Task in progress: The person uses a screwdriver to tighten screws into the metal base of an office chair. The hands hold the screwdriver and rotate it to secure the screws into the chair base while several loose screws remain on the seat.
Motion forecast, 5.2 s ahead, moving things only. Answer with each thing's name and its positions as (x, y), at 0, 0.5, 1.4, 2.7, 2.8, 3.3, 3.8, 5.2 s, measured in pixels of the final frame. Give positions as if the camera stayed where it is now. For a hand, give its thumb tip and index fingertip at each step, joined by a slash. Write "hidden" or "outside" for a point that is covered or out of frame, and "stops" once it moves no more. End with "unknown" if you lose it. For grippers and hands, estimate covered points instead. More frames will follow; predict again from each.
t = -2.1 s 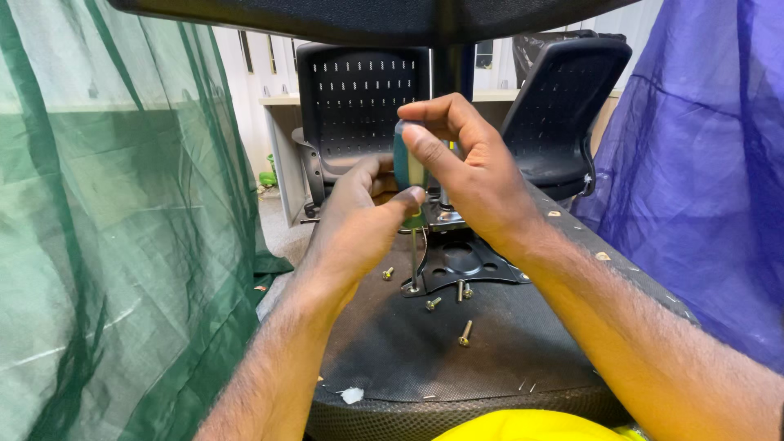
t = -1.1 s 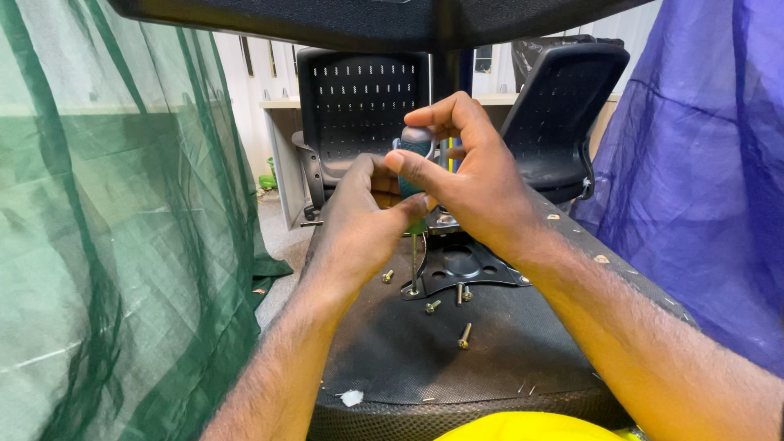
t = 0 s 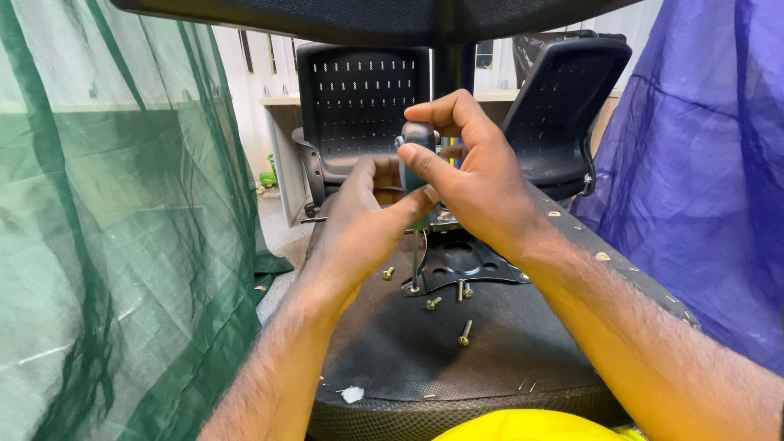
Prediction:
left hand: (432, 195)/(408, 173) (422, 192)/(416, 169) (425, 196)/(411, 175) (411, 177)/(408, 158) (410, 183)/(409, 160) (433, 194)/(408, 174) (420, 184)/(410, 163) (413, 185)/(418, 167)
right hand: (407, 157)/(413, 124) (405, 150)/(411, 122) (396, 160)/(409, 123) (418, 141)/(403, 114) (421, 138)/(401, 115) (400, 156)/(411, 119) (412, 145)/(411, 121) (428, 142)/(411, 116)

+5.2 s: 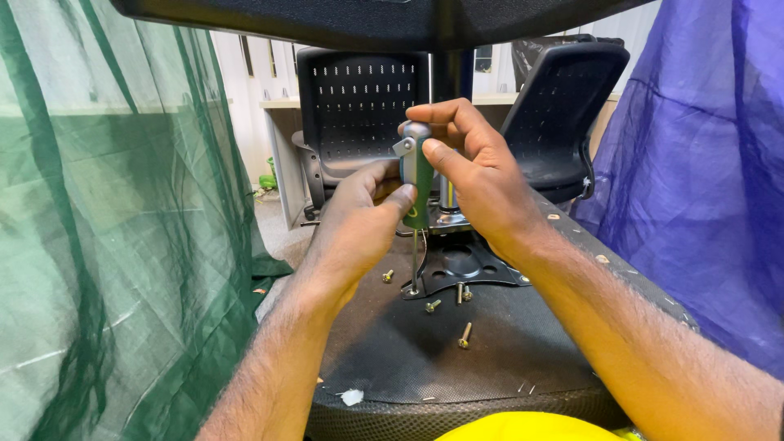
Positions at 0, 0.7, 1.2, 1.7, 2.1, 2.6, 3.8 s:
left hand: (413, 188)/(417, 170) (413, 180)/(412, 159) (427, 199)/(406, 180) (417, 187)/(414, 165) (427, 195)/(405, 177) (425, 187)/(413, 166) (427, 187)/(405, 169)
right hand: (427, 145)/(411, 120) (417, 139)/(400, 119) (398, 163)/(409, 125) (414, 147)/(411, 126) (403, 158)/(413, 128) (409, 150)/(410, 128) (404, 157)/(415, 125)

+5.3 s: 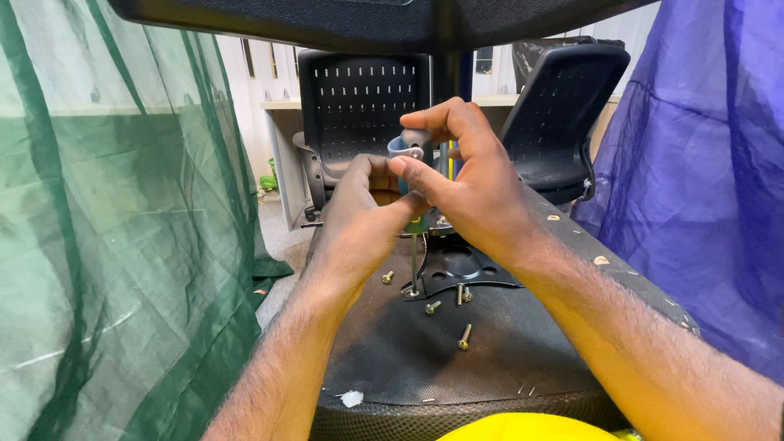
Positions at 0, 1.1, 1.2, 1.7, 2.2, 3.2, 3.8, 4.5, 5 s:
left hand: (425, 189)/(409, 173) (418, 176)/(416, 155) (412, 178)/(415, 155) (436, 186)/(417, 170) (414, 182)/(419, 164) (411, 182)/(408, 154) (414, 172)/(414, 158) (427, 196)/(398, 176) (411, 189)/(402, 155)
right hand: (398, 164)/(409, 127) (426, 137)/(414, 118) (433, 136)/(413, 117) (400, 160)/(412, 125) (435, 134)/(410, 124) (418, 138)/(408, 124) (410, 150)/(413, 125) (393, 163)/(409, 125) (425, 135)/(403, 120)

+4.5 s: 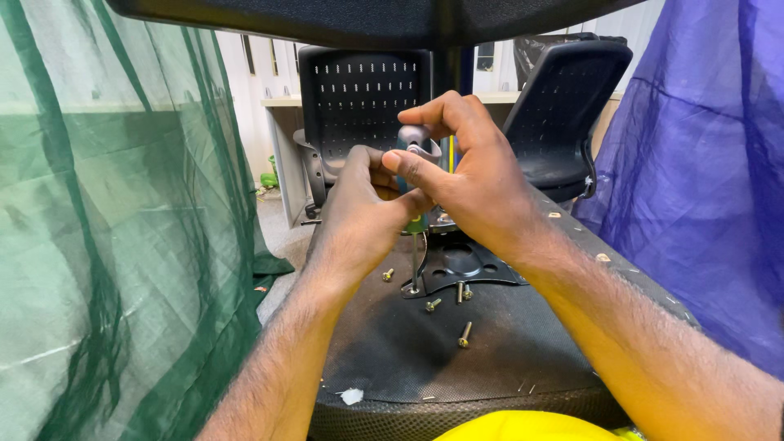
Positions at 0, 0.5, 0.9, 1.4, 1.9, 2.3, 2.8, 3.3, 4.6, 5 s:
left hand: (428, 194)/(399, 174) (412, 187)/(403, 153) (425, 196)/(401, 173) (414, 184)/(413, 158) (431, 190)/(400, 174) (415, 182)/(414, 157) (435, 190)/(402, 173) (416, 187)/(417, 168) (435, 195)/(404, 175) (417, 182)/(416, 158)
right hand: (394, 161)/(410, 123) (427, 133)/(404, 117) (391, 170)/(409, 127) (422, 139)/(403, 120) (397, 164)/(421, 122) (423, 146)/(415, 117) (395, 161)/(419, 122) (428, 142)/(407, 117) (397, 161)/(417, 124) (432, 140)/(415, 120)

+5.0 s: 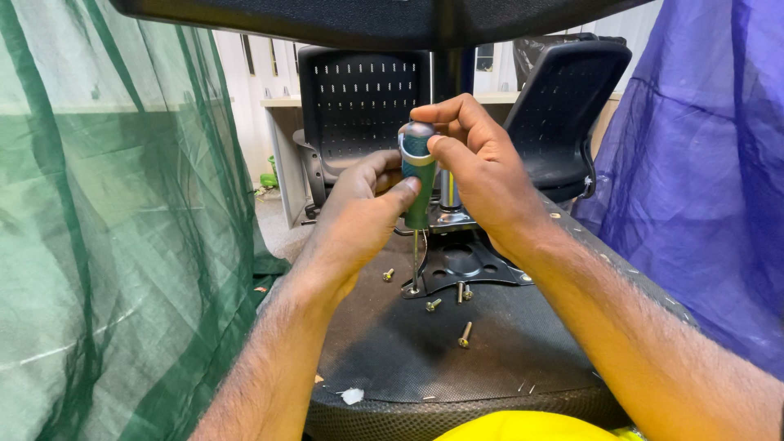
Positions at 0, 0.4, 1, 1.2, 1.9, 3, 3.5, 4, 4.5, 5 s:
left hand: (417, 182)/(416, 158) (427, 192)/(403, 167) (420, 183)/(421, 160) (420, 184)/(417, 162) (420, 177)/(415, 156) (417, 184)/(412, 157) (433, 183)/(412, 163) (424, 188)/(413, 167) (422, 174)/(416, 152) (432, 188)/(406, 168)
right hand: (432, 140)/(415, 119) (392, 160)/(415, 124) (423, 145)/(409, 120) (411, 146)/(410, 124) (425, 136)/(413, 116) (424, 130)/(405, 115) (411, 148)/(418, 124) (400, 148)/(413, 122) (422, 139)/(410, 119) (401, 154)/(411, 125)

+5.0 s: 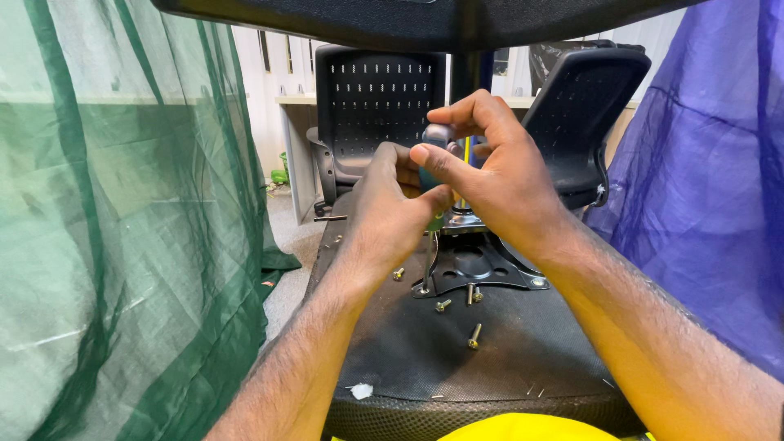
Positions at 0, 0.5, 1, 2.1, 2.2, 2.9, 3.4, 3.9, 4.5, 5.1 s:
left hand: (452, 188)/(426, 168) (442, 184)/(433, 162) (455, 181)/(428, 164) (431, 185)/(430, 157) (434, 188)/(437, 165) (432, 174)/(423, 144) (455, 188)/(431, 168) (439, 176)/(431, 147) (454, 185)/(426, 166) (444, 186)/(429, 166)
right hand: (424, 154)/(434, 125) (451, 130)/(432, 118) (430, 150)/(437, 127) (447, 143)/(438, 122) (445, 138)/(436, 121) (437, 149)/(430, 119) (427, 149)/(440, 125) (451, 134)/(443, 121) (425, 152)/(443, 119) (448, 143)/(429, 121)

